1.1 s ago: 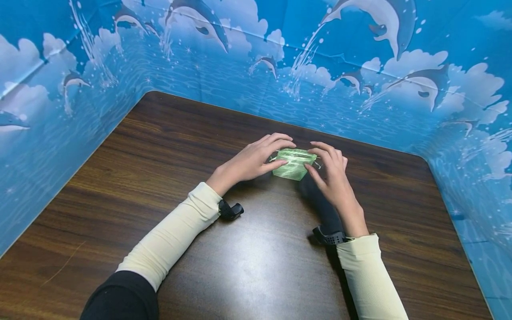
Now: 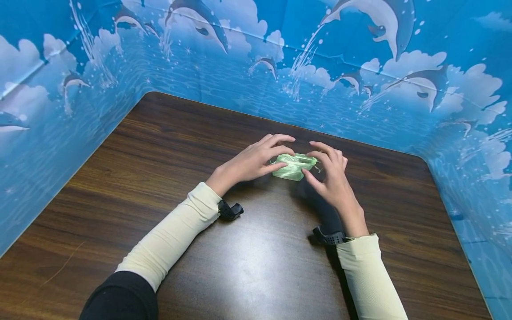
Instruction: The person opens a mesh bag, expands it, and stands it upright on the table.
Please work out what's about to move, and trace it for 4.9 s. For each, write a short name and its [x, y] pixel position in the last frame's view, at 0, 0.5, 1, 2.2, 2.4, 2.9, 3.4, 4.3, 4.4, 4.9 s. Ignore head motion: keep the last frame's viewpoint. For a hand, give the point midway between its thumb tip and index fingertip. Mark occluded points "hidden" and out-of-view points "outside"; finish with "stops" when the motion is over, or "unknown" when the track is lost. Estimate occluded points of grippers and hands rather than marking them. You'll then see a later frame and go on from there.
green mesh drawstring bag: [293, 166] [290, 176] [288, 148] [309, 148] [306, 142] [299, 140] [305, 143] [302, 144] [298, 140] [289, 150]
left hand: [284, 161] [278, 160] [266, 134] [281, 147] [276, 146] [275, 148] [285, 162] [279, 147] [276, 146] [268, 152]
right hand: [299, 163] [301, 164] [295, 164] [294, 163] [297, 163] [306, 157] [314, 162] [308, 166] [302, 166] [296, 168]

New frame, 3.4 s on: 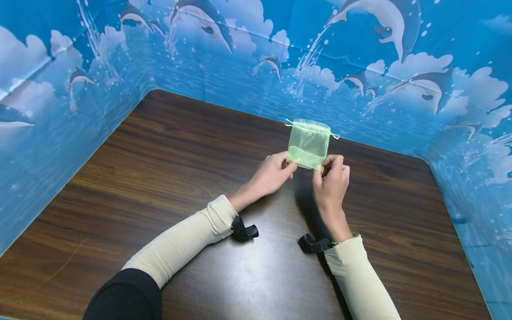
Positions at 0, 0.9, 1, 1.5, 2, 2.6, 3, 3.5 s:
green mesh drawstring bag: [309, 144] [306, 144] [302, 141] [293, 150] [293, 151] [294, 158] stops
left hand: [289, 162] [283, 147] [280, 146] [271, 152] [271, 153] [274, 155] stops
right hand: [318, 163] [312, 167] [306, 166] [299, 169] [298, 171] [298, 166] [298, 165] [298, 170]

